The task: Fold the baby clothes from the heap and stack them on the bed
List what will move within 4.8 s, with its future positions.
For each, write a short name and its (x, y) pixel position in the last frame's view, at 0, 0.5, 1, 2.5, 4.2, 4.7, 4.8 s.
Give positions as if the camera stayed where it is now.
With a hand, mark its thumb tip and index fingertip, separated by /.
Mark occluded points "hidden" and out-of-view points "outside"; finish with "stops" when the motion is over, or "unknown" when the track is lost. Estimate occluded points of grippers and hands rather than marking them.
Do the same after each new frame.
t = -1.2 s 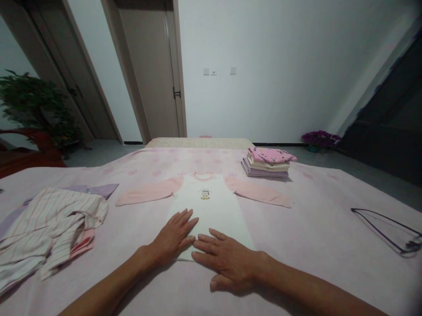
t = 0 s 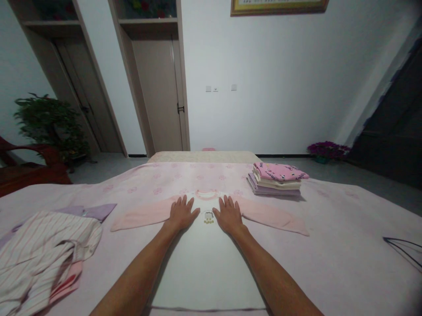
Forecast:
left hand: (199, 209)/(194, 199) (140, 206)/(138, 205) (145, 205)/(146, 202) (137, 213)/(133, 205) unknown

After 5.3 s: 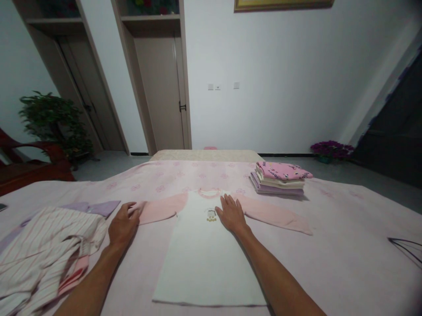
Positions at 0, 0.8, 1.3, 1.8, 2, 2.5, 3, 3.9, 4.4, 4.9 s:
white baby shirt with pink sleeves: (209, 236) (209, 237) (209, 238) (211, 239) (212, 238) (216, 238) (217, 238) (218, 230) stops
left hand: (137, 209)/(135, 204) (172, 214)/(172, 215) (187, 238)/(190, 226) (166, 266)/(167, 255) (165, 267)/(169, 243) (193, 268)/(200, 253) (196, 244)/(199, 227) (195, 201)/(198, 195) stops
right hand: (217, 208)/(222, 198) (216, 211)/(213, 209) (193, 220)/(193, 214) (208, 194)/(207, 191) (215, 186)/(215, 183) (225, 176)/(220, 173) (214, 202)/(204, 197) (196, 260)/(194, 255) (195, 263)/(194, 260) (196, 268)/(198, 267)

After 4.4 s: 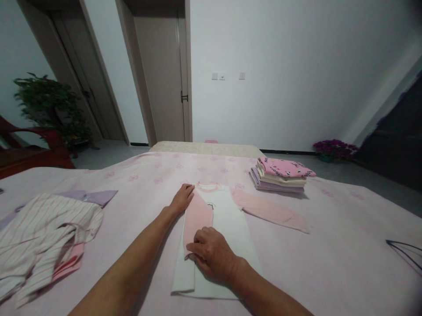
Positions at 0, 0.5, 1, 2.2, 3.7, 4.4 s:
left hand: (193, 193)/(195, 187) (193, 193)/(193, 188) (204, 212)/(200, 199) (199, 271)/(206, 242) (256, 271)/(270, 270) (231, 276)/(243, 270)
right hand: (189, 256)/(189, 253) (191, 261)/(192, 259) (192, 288)/(195, 287) (215, 254)/(208, 244) (285, 199)/(287, 206) (201, 169)/(200, 163)

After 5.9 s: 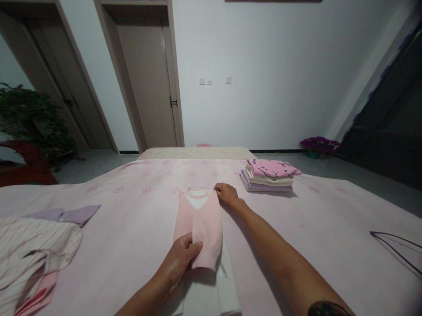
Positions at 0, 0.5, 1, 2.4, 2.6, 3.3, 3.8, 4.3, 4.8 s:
left hand: (209, 242)/(209, 240) (213, 263)/(196, 229) (212, 270)/(207, 243) (208, 278)/(212, 273) (198, 286)/(209, 279) (190, 283)/(195, 282) (192, 282)/(195, 284) (193, 279)/(196, 282) (194, 278)/(197, 280)
right hand: (217, 192)/(214, 191) (218, 192)/(215, 191) (215, 192)/(213, 189) (233, 274)/(220, 267) (231, 274)/(223, 277) (223, 288)/(217, 284) (214, 274)/(216, 279) (201, 221)/(197, 219) (202, 216)/(197, 216)

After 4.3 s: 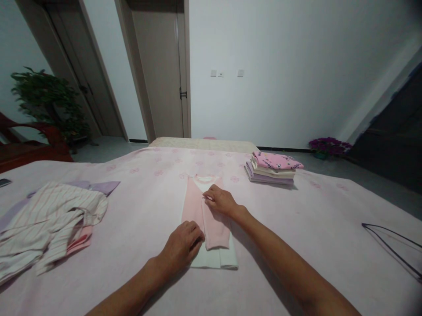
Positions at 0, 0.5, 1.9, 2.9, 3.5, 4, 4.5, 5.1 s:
left hand: (200, 241)/(202, 243) (201, 240)/(203, 242) (207, 196)/(206, 202) (208, 241)/(208, 243) (220, 213)/(217, 197) (219, 216)/(212, 198) (216, 219)/(211, 199) (201, 229)/(208, 219)
right hand: (207, 200)/(205, 198) (208, 197)/(204, 197) (215, 194)/(210, 193) (208, 192)/(208, 192) (227, 190)/(223, 183) (219, 190)/(220, 181) (220, 189)/(220, 180) (220, 224)/(213, 219)

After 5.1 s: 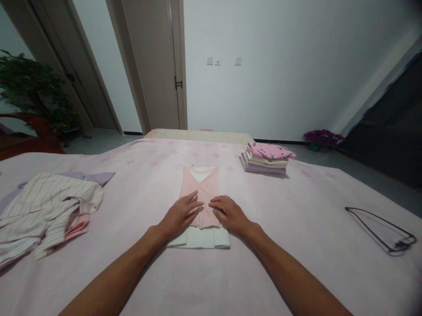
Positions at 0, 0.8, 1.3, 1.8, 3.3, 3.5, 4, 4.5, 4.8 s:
left hand: (196, 214)/(204, 206) (200, 214)/(199, 216) (201, 212)/(200, 211) (203, 209)/(203, 210) (203, 210)/(205, 206) (202, 211)/(206, 212) stops
right hand: (215, 210)/(208, 206) (215, 213)/(209, 210) (213, 211)/(212, 213) (214, 209)/(211, 201) (212, 211)/(213, 209) (212, 211)/(213, 209) (211, 212)/(212, 209) (213, 212)/(215, 211) (212, 213)/(213, 212)

